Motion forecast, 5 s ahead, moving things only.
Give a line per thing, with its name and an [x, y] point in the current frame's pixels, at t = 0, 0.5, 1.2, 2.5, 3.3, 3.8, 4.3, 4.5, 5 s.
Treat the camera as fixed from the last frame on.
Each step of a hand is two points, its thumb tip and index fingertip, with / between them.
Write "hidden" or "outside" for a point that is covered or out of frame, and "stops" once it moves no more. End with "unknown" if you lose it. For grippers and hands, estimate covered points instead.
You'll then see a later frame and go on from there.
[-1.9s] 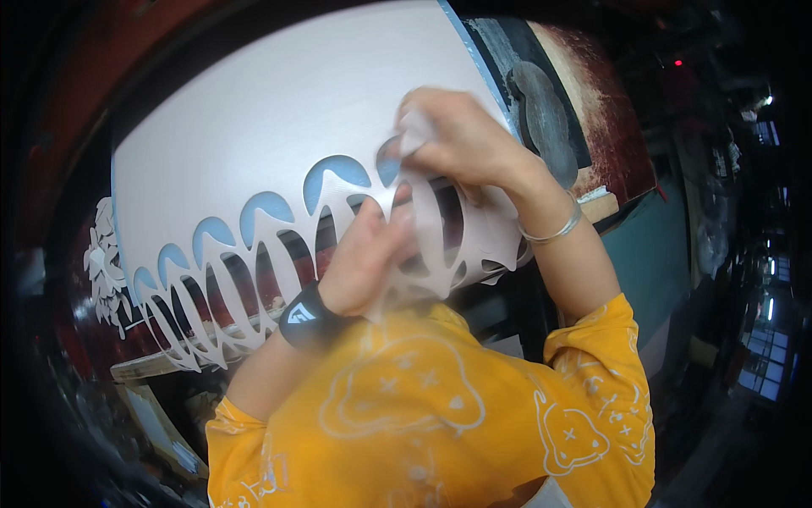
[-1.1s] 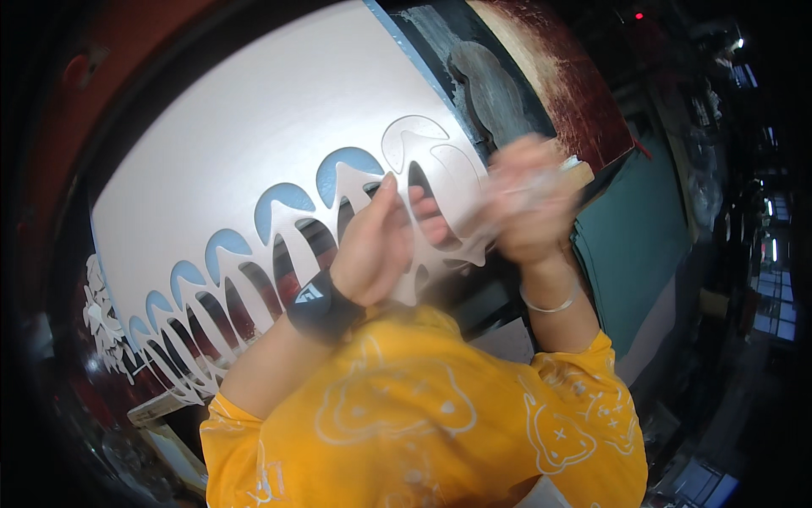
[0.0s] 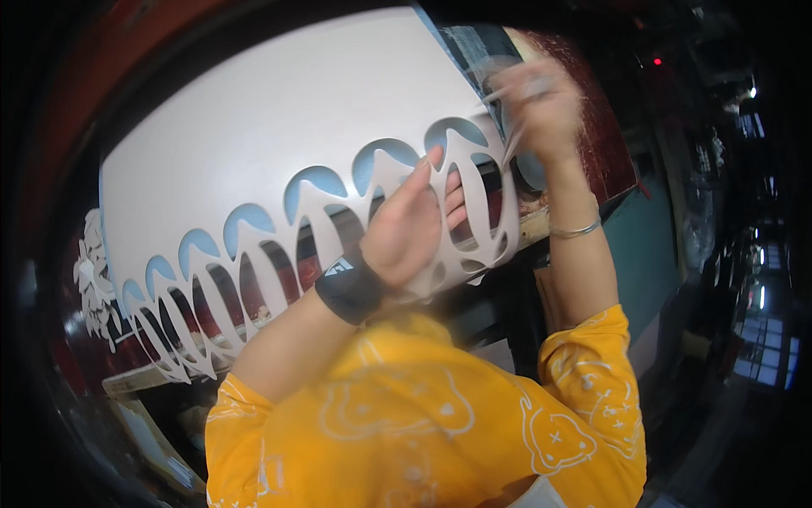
large pale pink leather sheet: [285, 171] [154, 247] [240, 176] [239, 183] [226, 183] [229, 176] [246, 195] stops
dark gray sole-shaped cutting die: [518, 127] [518, 127] [518, 127] [518, 127] [133, 211] [125, 210] [120, 217] [122, 216] [130, 233]
bunch of long pale leather cutouts: [527, 89] [131, 203] [108, 244] stops
left hand: [420, 163]/[459, 151] [245, 346]/[259, 302] [141, 306]/[127, 282] [134, 292]/[127, 278] [144, 289]/[136, 277] [138, 293]/[128, 280] [139, 295]/[127, 279] [138, 295]/[126, 279] [170, 341]/[153, 330]
right hand: [520, 82]/[517, 77] [72, 200]/[94, 199] [510, 168]/[526, 147] [519, 130]/[529, 95] [132, 224]/[128, 182] [132, 236]/[118, 190] [126, 242]/[114, 197] [128, 242]/[115, 197] [229, 98]/[253, 41]

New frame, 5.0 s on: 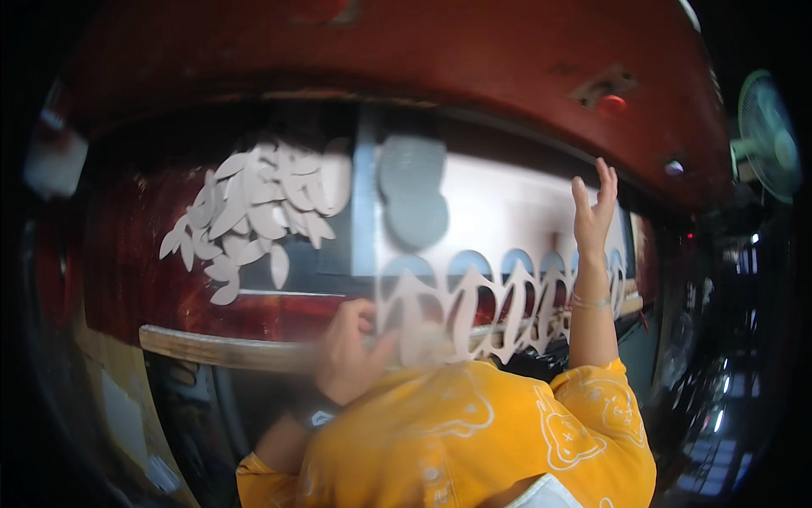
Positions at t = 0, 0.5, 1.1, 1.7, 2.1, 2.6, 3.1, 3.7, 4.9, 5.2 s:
dark gray sole-shaped cutting die: [414, 190] [414, 190] [414, 190] [414, 190] [416, 165] [463, 170] [462, 191] hidden [460, 178] [503, 171]
left hand: [387, 328]/[370, 308] [375, 307]/[362, 297] [370, 298]/[355, 286] [385, 302]/[365, 251] [386, 319]/[366, 265] [392, 321]/[372, 268] [376, 314]/[370, 270] [370, 299]/[367, 269] [378, 309]/[371, 276] [378, 319]/[375, 283]
right hand: [578, 180]/[600, 161] [693, 201]/[697, 215] [515, 335]/[526, 308] [514, 252]/[523, 218] [404, 193]/[411, 133] [446, 193]/[453, 144] [595, 170]/[615, 157] [678, 241]/[677, 238] [447, 192]/[467, 142] [488, 186]/[490, 140]

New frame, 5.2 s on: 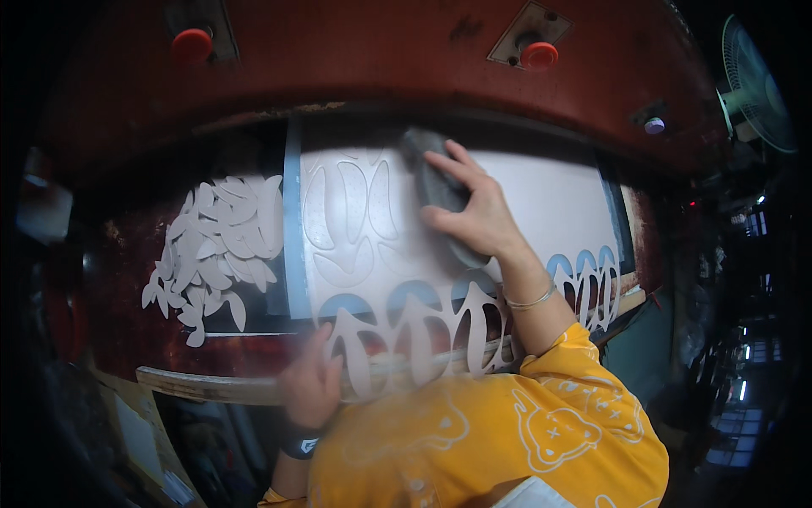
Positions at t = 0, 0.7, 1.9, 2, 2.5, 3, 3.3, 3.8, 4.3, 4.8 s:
dark gray sole-shaped cutting die: [444, 194] [463, 212] [463, 212] [463, 212] [463, 212] [516, 193] [512, 196] [541, 234] stops
left hand: [332, 359]/[323, 326] [330, 357]/[318, 326] [308, 333]/[299, 313] [306, 333]/[297, 311] [313, 347]/[305, 328] [312, 355]/[308, 336] [312, 356]/[307, 338] [308, 345]/[306, 329] [317, 336]/[308, 345] [313, 327]/[302, 336]
right hand: [428, 214]/[429, 157] [554, 178]/[578, 150] [513, 348]/[520, 329] [513, 350]/[520, 331] [481, 229]/[493, 177] [492, 209]/[494, 159] [487, 206]/[493, 161] [685, 174]/[700, 183] [545, 321]/[548, 309] [523, 342]/[534, 319]

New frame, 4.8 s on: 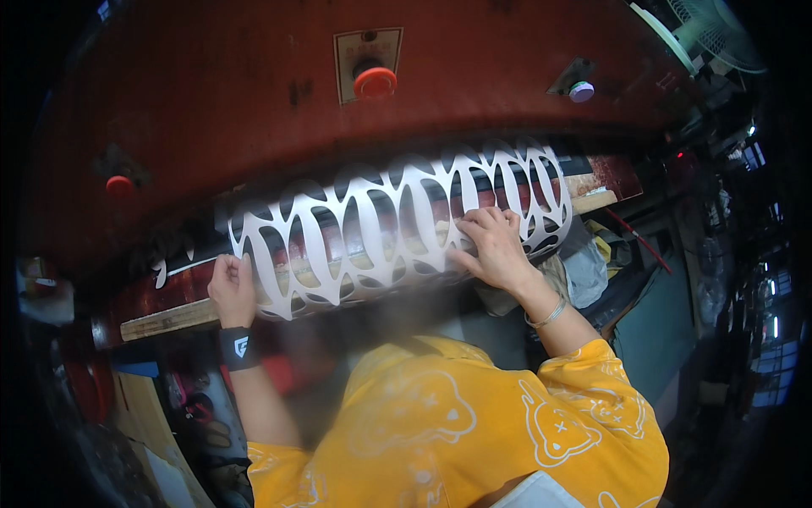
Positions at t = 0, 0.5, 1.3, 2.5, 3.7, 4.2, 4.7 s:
dark gray sole-shaped cutting die: [383, 106] [383, 106] [419, 89] hidden [456, 84] [472, 102] [486, 124]
left hand: [245, 257]/[240, 270] [251, 275]/[245, 284] [250, 287]/[244, 296] [241, 260]/[235, 282] [244, 283]/[238, 303] [244, 284]/[237, 304] [238, 269]/[233, 290]
right hand: [455, 253]/[461, 226] [397, 128]/[408, 94] [424, 125]/[427, 91] [484, 242]/[483, 225] [469, 124]/[464, 99] [476, 121]/[476, 101] [558, 37]/[595, 42]

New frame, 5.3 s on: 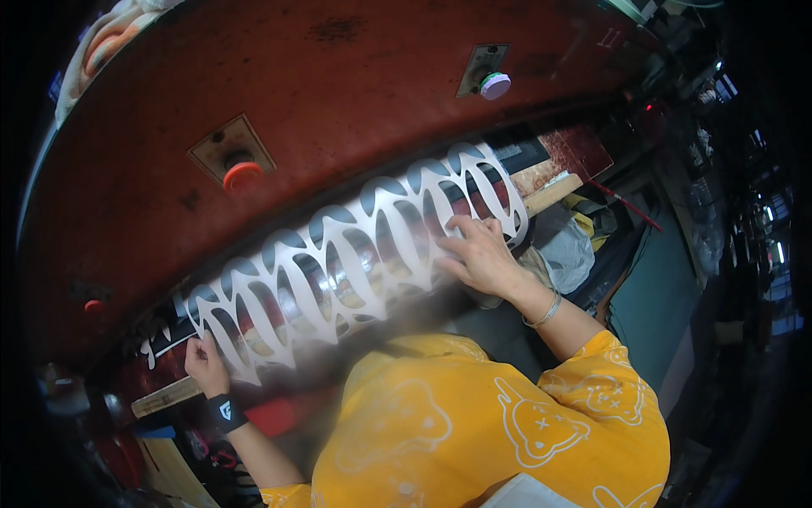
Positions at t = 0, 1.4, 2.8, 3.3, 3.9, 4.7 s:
dark gray sole-shaped cutting die: hidden [435, 112] hidden hidden [440, 108] [517, 142]
left hand: [205, 333]/[207, 354] [214, 349]/[214, 370] [205, 337]/[207, 359] [203, 335]/[206, 358] [213, 358]/[216, 365] [172, 362]/[166, 352]
right hand: [444, 265]/[442, 243] [434, 133]/[432, 110] [512, 204]/[514, 207] [509, 206]/[519, 207] [455, 136]/[455, 113] [505, 194]/[506, 211]

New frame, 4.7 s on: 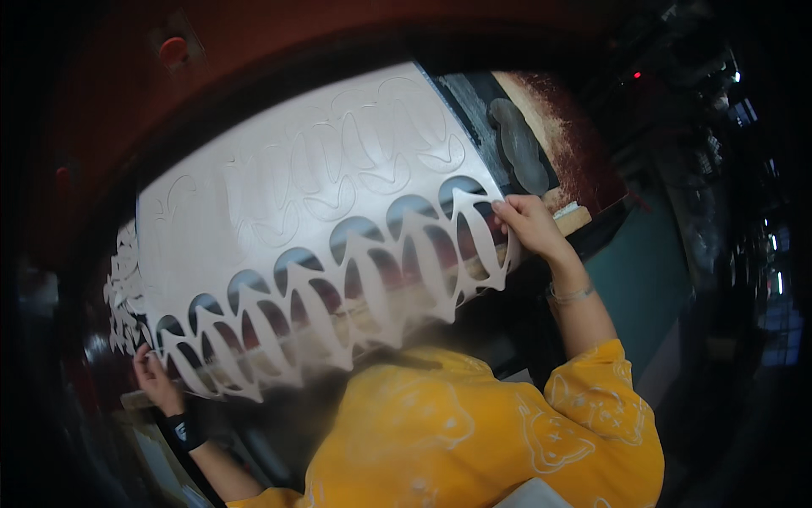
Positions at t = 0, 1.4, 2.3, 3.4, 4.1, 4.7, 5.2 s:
large pale pink leather sheet: [317, 222] [302, 206] [309, 230] [299, 236] [297, 237] [292, 237] [291, 236]
stack of small pale leather cutouts: hidden [355, 229] [347, 279] [262, 282] [245, 316] [211, 326] [196, 329]
left hand: [152, 359]/[146, 348] [342, 236]/[349, 215] [361, 292]/[347, 251] [270, 287]/[264, 260] [247, 322]/[239, 297] [219, 336]/[203, 302] [197, 326]/[188, 300]
right hand: [494, 213]/[494, 230] [451, 273]/[439, 268] [379, 248]/[362, 263] [328, 331]/[316, 324] [248, 297]/[248, 306] [211, 311]/[209, 317] [207, 323]/[204, 328]

